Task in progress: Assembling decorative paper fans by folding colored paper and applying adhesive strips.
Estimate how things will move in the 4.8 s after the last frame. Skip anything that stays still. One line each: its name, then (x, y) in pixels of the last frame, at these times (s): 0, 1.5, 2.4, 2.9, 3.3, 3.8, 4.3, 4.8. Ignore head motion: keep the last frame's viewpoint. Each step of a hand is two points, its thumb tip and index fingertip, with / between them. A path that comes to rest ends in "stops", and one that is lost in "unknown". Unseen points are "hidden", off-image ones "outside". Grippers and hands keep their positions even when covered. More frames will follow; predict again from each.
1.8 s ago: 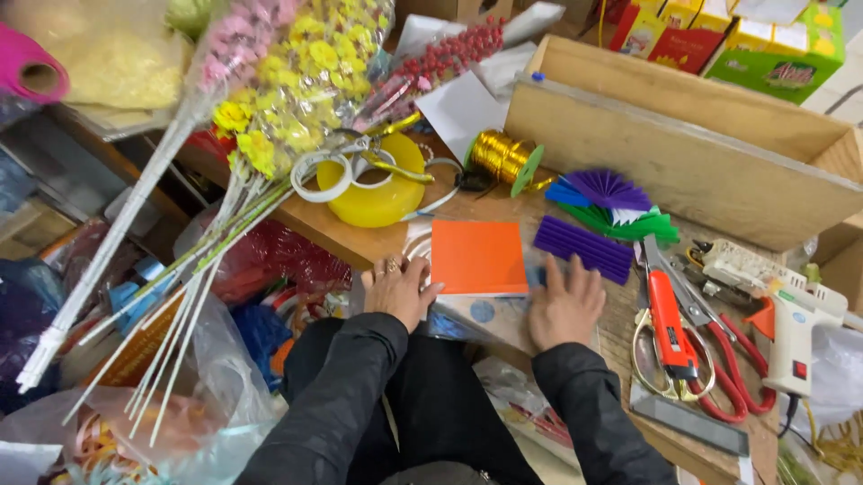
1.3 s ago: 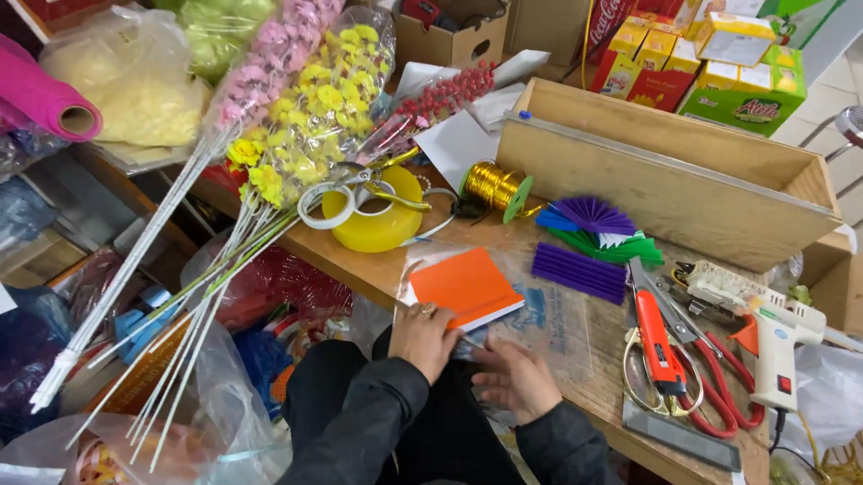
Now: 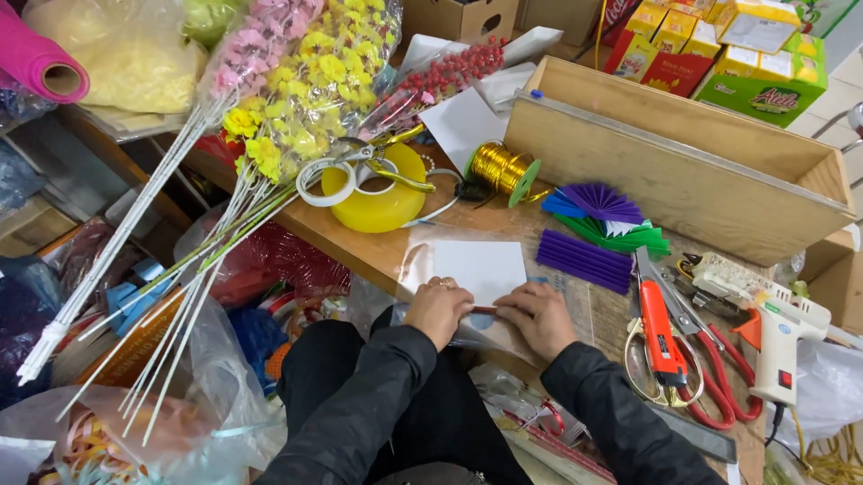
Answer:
left hand: (475, 301)/(473, 303) (462, 297)/(457, 289) (457, 296)/(454, 286) (456, 297)/(454, 290) (473, 319)/(477, 295) (481, 322)/(479, 292) (500, 341)/(488, 292) (453, 322)/(445, 290)
right hand: (501, 308)/(497, 304) (501, 292)/(502, 291) (501, 290)/(501, 289) (471, 323)/(477, 296) (477, 315)/(477, 292) (537, 315)/(534, 303) (501, 315)/(497, 294) (522, 311)/(516, 295)

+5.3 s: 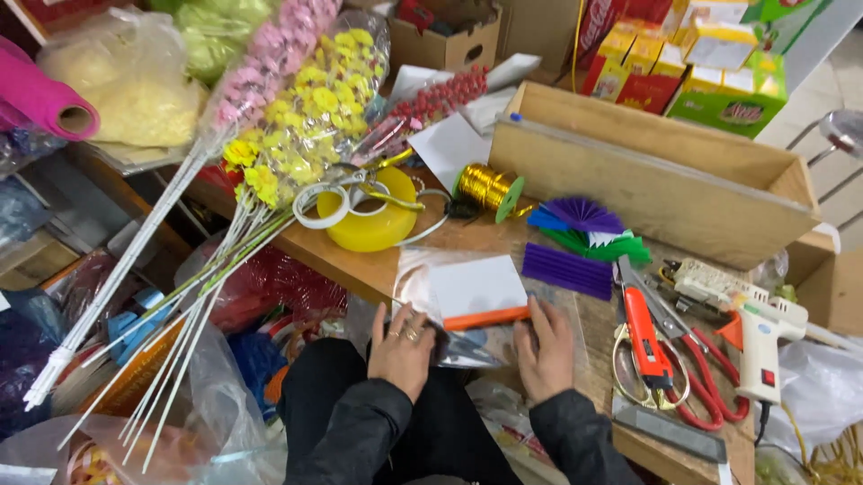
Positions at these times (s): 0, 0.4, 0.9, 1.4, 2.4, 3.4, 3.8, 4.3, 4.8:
orange and white paper sheet: (477, 292) (478, 297) (468, 266) (473, 292) stops
left hand: (427, 340)/(429, 340) (444, 341)/(460, 325) (461, 326)/(445, 286) (459, 330)/(466, 318) (457, 304)/(454, 303) (458, 308)/(448, 310) (453, 311)/(448, 312) (460, 306)/(444, 312) (458, 313)/(448, 312)
right hand: (522, 327)/(533, 299) (496, 345)/(499, 343) (493, 292)/(495, 283) (491, 324)/(485, 323) (492, 304)/(495, 302) (507, 303)/(500, 295) (459, 333)/(460, 308) (524, 328)/(520, 308) (482, 335)/(482, 308)

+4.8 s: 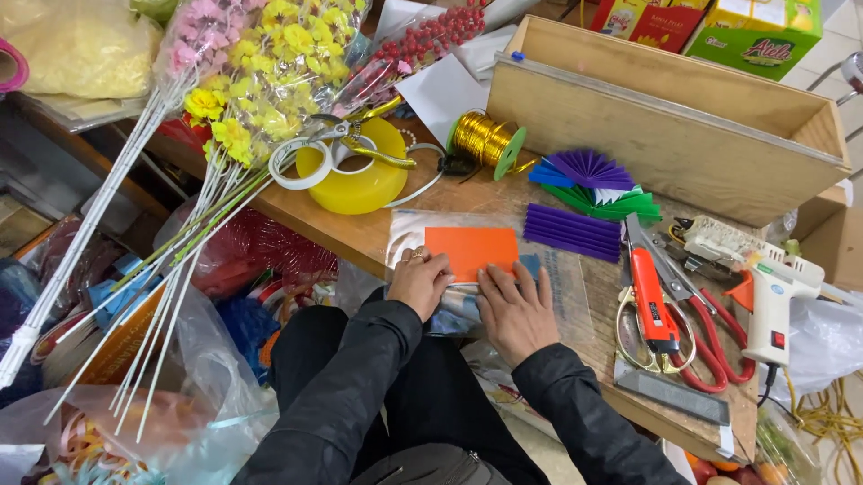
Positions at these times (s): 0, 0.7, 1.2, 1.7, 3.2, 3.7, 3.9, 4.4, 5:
orange and white paper sheet: (472, 255) (474, 255) (470, 271) (482, 223) (478, 260) (473, 258) (474, 259) (473, 253) (466, 245)
left hand: (455, 277)/(444, 277) (484, 316)/(475, 277) (464, 302)/(475, 284) (479, 276)/(467, 241) (457, 268)/(460, 267) (452, 265)/(454, 265) (456, 271)/(455, 265) (460, 271)/(456, 262) (446, 263)/(446, 252)
right hand: (480, 301)/(480, 273) (489, 298)/(487, 276) (519, 316)/(521, 301) (508, 258)/(504, 236) (502, 272)/(501, 267) (503, 273)/(500, 269) (505, 272)/(502, 269) (499, 277)/(495, 267) (493, 263)/(487, 256)

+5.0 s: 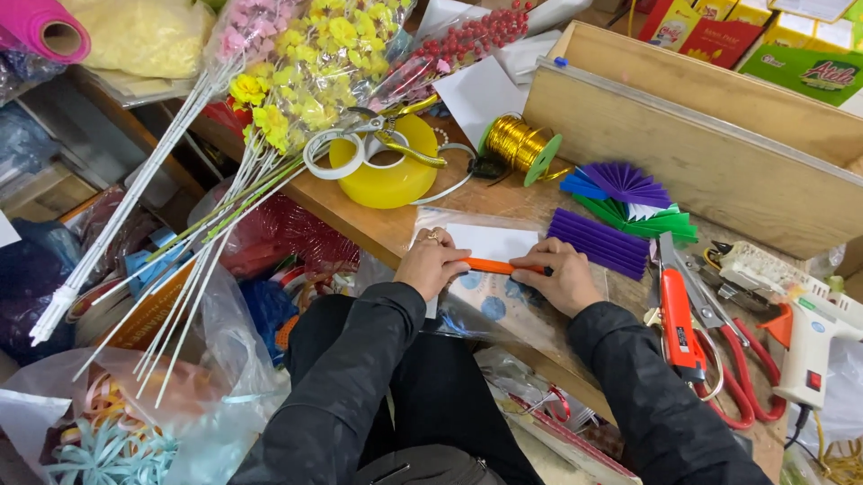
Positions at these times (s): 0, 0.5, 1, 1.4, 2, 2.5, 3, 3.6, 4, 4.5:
orange and white paper sheet: (491, 249) (488, 247) (488, 248) (487, 249) (487, 250) (487, 250) (488, 253) (466, 252) (463, 253) (459, 263)
left hand: (469, 265)/(469, 255) (461, 265)/(464, 253) (513, 302)/(498, 266) (511, 303)/(497, 268) (506, 302)/(497, 268) (464, 295)/(457, 261) (468, 299)/(458, 266) (440, 279)/(430, 268) (429, 279)/(419, 259) (440, 287)/(416, 260)
right hand: (517, 270)/(511, 262) (517, 272)/(502, 263) (520, 274)/(503, 268) (540, 276)/(531, 257) (538, 292)/(533, 271) (542, 291)/(537, 271) (546, 283)/(549, 272) (522, 294)/(528, 276) (536, 297)/(532, 263) (521, 310)/(510, 287)

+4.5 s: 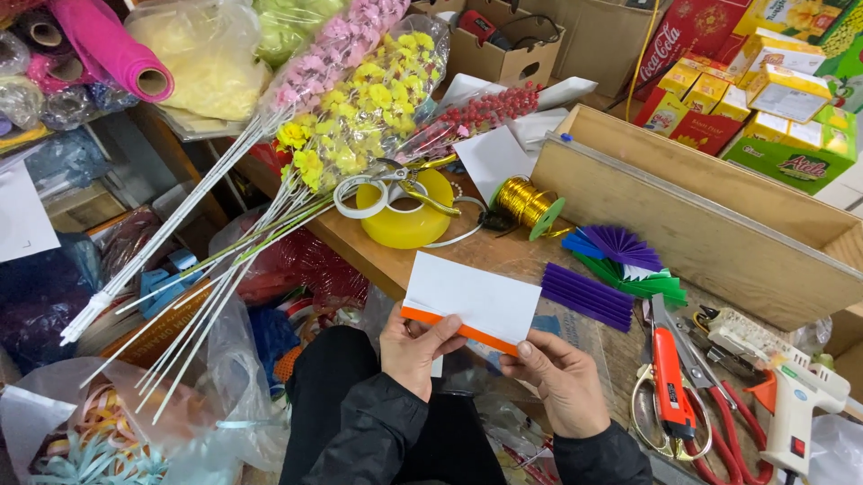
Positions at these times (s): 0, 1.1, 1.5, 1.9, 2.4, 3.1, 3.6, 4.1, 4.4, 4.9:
orange and white paper sheet: (471, 302) (462, 306) (485, 306) (510, 311) (514, 293) (487, 300) (489, 306) stops
left hand: (453, 322)/(431, 296) (473, 330)/(469, 315) (424, 313)/(431, 310) (462, 329)/(440, 293) (468, 326)/(413, 284) (466, 320)/(473, 317) (478, 318)/(472, 318) (476, 310)/(464, 307) stops
right hand: (525, 350)/(516, 329) (504, 347)/(504, 353) (535, 346)/(531, 348) (556, 345)/(555, 351) (526, 312)/(526, 308) (521, 320)/(510, 316) (516, 319)/(516, 315) (521, 308)/(523, 305) (521, 305)/(523, 303) (524, 307)/(529, 310)

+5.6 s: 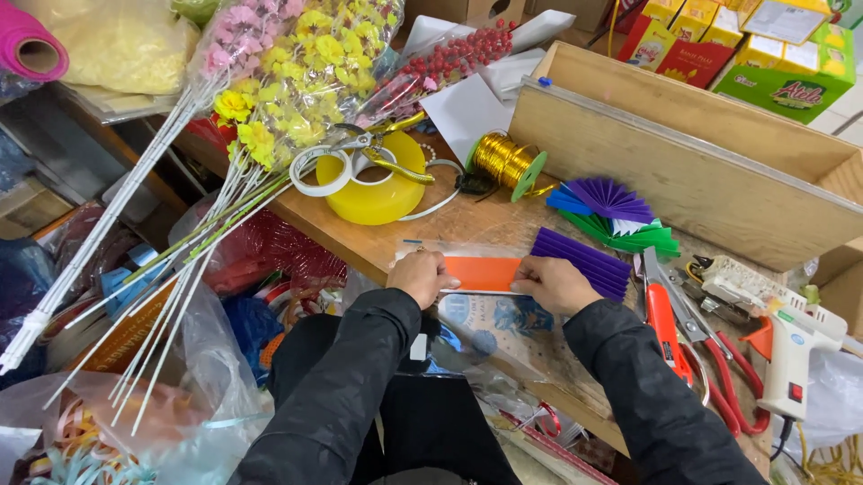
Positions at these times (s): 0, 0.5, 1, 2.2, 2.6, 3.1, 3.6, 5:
orange and white paper sheet: (481, 275) (480, 273) (481, 272) (477, 273) (476, 273) (476, 268) (465, 289) (480, 283)
left hand: (458, 282)/(442, 280) (456, 279)/(445, 276) (459, 282)/(445, 277) (437, 282)/(428, 276) (440, 283)/(432, 278) (433, 289)/(426, 278) (467, 341)/(452, 332) (466, 280)/(467, 276)
right hand: (514, 280)/(520, 279) (512, 279)/(518, 277) (514, 284)/(517, 276) (527, 303)/(530, 277) (450, 309)/(453, 276) (507, 316)/(506, 285) (468, 322)/(466, 323) (496, 287)/(496, 281)

